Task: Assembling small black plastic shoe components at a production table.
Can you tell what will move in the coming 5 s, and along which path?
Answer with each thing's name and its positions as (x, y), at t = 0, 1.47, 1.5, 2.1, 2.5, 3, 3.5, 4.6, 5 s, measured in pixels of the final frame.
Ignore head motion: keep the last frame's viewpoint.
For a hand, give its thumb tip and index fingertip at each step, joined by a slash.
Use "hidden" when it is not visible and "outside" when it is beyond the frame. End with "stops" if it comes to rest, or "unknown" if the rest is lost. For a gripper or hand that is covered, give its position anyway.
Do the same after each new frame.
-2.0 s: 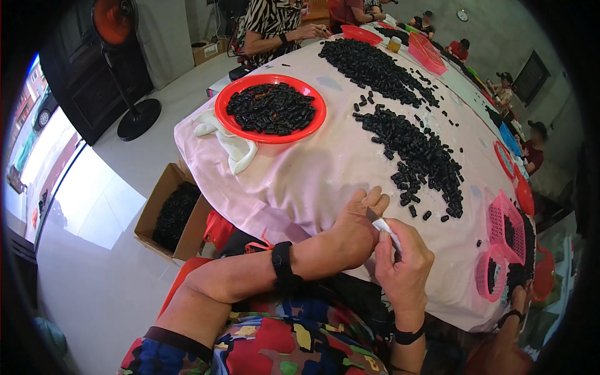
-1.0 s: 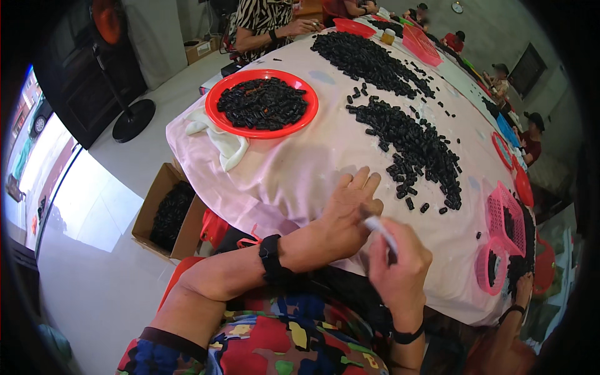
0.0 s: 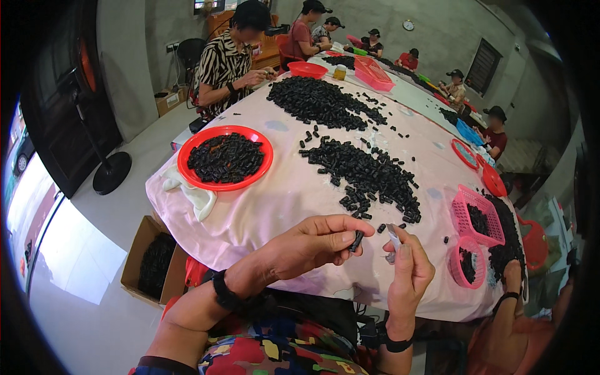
small knife with white-wrapped handle: (395, 240) (402, 263) (402, 263) (399, 261) (398, 258) (398, 258) (396, 256) (384, 266) (383, 266)
small black plastic shoe component: (356, 241) (375, 253) (375, 253) (370, 255) (376, 255) (372, 260) stops
left hand: (353, 235)/(371, 232) (362, 248)/(374, 246) (362, 249)/(374, 246) (360, 247)/(371, 249) (365, 253)/(373, 257) (362, 255)/(373, 258) (358, 250)/(373, 250) stops
right hand: (402, 247)/(393, 230) (379, 258)/(386, 245) (378, 258)/(386, 245) (381, 257)/(383, 247) (381, 254)/(383, 250) (382, 254)/(382, 252) (393, 258)/(387, 260) (346, 271)/(378, 264) (347, 269)/(377, 265)

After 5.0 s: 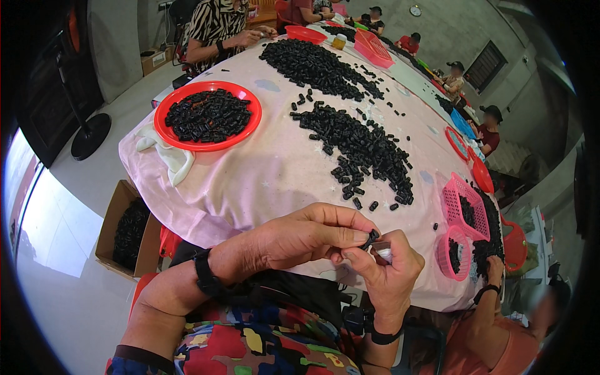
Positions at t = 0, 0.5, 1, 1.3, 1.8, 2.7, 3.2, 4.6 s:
small knife with white-wrapped handle: (383, 251) (381, 251) (384, 252) (382, 253) (416, 237) (406, 239) (411, 238) (383, 249)
small black plastic shoe component: (369, 240) (369, 240) (370, 240) (366, 236) (372, 231) (380, 222) hidden (368, 235)
left hand: (359, 235)/(373, 233) (359, 236)/(372, 235) (360, 236)/(372, 235) (358, 232)/(368, 232) (388, 285)/(398, 297) (438, 357)/(437, 350) (412, 236)/(415, 217) (365, 227)/(382, 227)
right hand: (344, 252)/(374, 249) (344, 250)/(373, 250) (346, 250)/(375, 251) (345, 251)/(369, 247) (394, 223)/(402, 222) (386, 223)/(391, 222) (395, 221)/(394, 221) (346, 248)/(373, 243)

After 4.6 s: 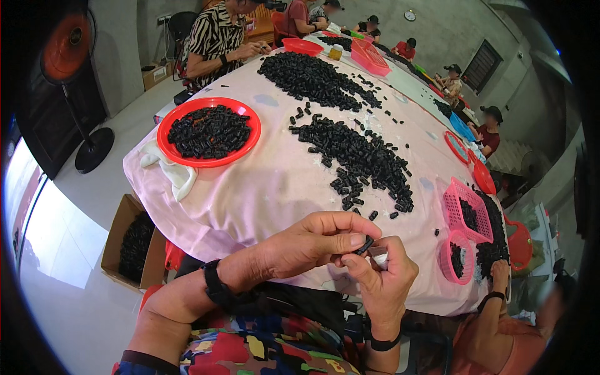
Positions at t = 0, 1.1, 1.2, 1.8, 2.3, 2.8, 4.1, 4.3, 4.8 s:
small knife with white-wrapped handle: (380, 257) (378, 256) (378, 256) (378, 259) (377, 256) (377, 256) (389, 268) (386, 271) (370, 280)
left hand: (360, 237)/(378, 236) (360, 241)/(374, 239) (360, 241)/(373, 239) (360, 242)/(372, 241) (360, 241)/(372, 240) (359, 240)/(372, 240) (355, 229)/(367, 228) stops
right hand: (343, 257)/(370, 252) (341, 254)/(374, 255) (341, 254)/(374, 255) (338, 258)/(371, 258) (339, 256)/(374, 257) (338, 257)/(373, 256) (363, 249)/(374, 238) (361, 249)/(374, 235) (357, 250)/(367, 240)

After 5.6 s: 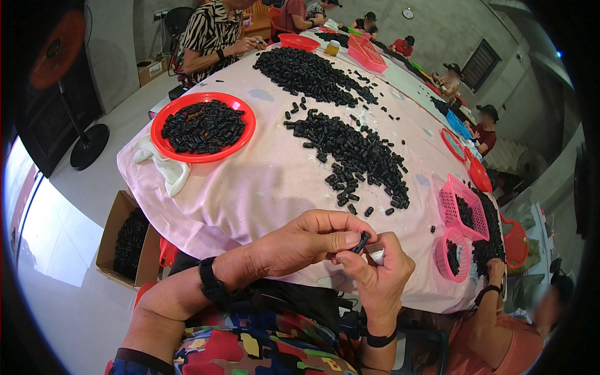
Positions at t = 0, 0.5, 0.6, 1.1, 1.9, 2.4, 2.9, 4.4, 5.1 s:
small knife with white-wrapped handle: (376, 256) (374, 254) (374, 253) (374, 253) (373, 252) (371, 253) (385, 261) (402, 263) (382, 279)

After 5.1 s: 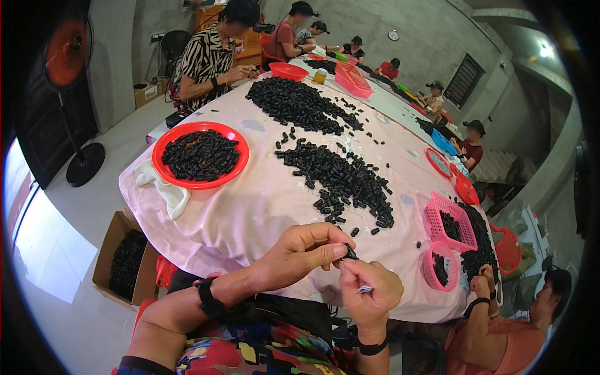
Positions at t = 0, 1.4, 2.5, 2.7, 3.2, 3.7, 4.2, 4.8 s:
small knife with white-wrapped handle: (366, 289) (353, 288) (385, 245) (363, 236) (367, 238) (371, 241) (337, 253) (347, 258)
small black plastic shoe component: (350, 253) (338, 258) (244, 145) (227, 143) hidden hidden hidden hidden
small black plastic shoe component: (354, 232) (354, 232) (354, 232) (354, 232) (344, 239) (334, 247) (324, 254) (330, 249)
left hand: (342, 250)/(352, 246) (338, 244)/(351, 245) (235, 148)/(245, 150) (220, 139)/(229, 141) (370, 217)/(374, 217) (383, 220)/(377, 217) (302, 246)/(300, 244) (322, 245)/(319, 254)
right hand: (347, 266)/(352, 260) (334, 264)/(347, 256) (373, 235)/(377, 231) (360, 235)/(365, 229) (338, 246)/(339, 239) (363, 238)/(362, 237) (327, 255)/(334, 250) (325, 254)/(331, 244)

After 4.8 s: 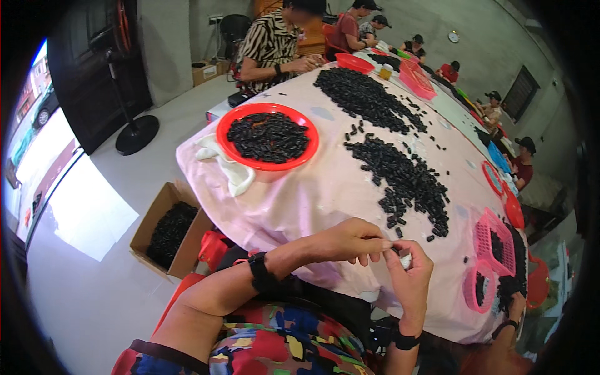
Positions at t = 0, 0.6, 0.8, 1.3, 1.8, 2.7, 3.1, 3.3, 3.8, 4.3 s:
small knife with white-wrapped handle: (405, 261) (383, 266) (390, 262) (406, 264) (425, 276) (428, 280) (425, 284) (425, 285) (432, 282) (431, 280)
small black plastic shoe component: (396, 249) (367, 261) (376, 254) (391, 252) (405, 256) (398, 259) (399, 264) stops
left hand: (386, 244)/(379, 253) (305, 280)/(298, 270) (304, 277)/(292, 263) (323, 284)/(316, 279) (401, 250)/(399, 254) (392, 253)/(401, 259) (393, 256)/(403, 263) (392, 257)/(401, 264) (395, 261)/(401, 267) (399, 255)/(404, 259)
right hand: (385, 253)/(392, 244) (367, 265)/(373, 264) (377, 259)/(380, 259) (391, 259)/(393, 250) (405, 263)/(409, 249) (408, 266)/(416, 247) (400, 271)/(407, 252) (399, 269)/(406, 254) (411, 265)/(408, 256) (406, 268)/(409, 254)

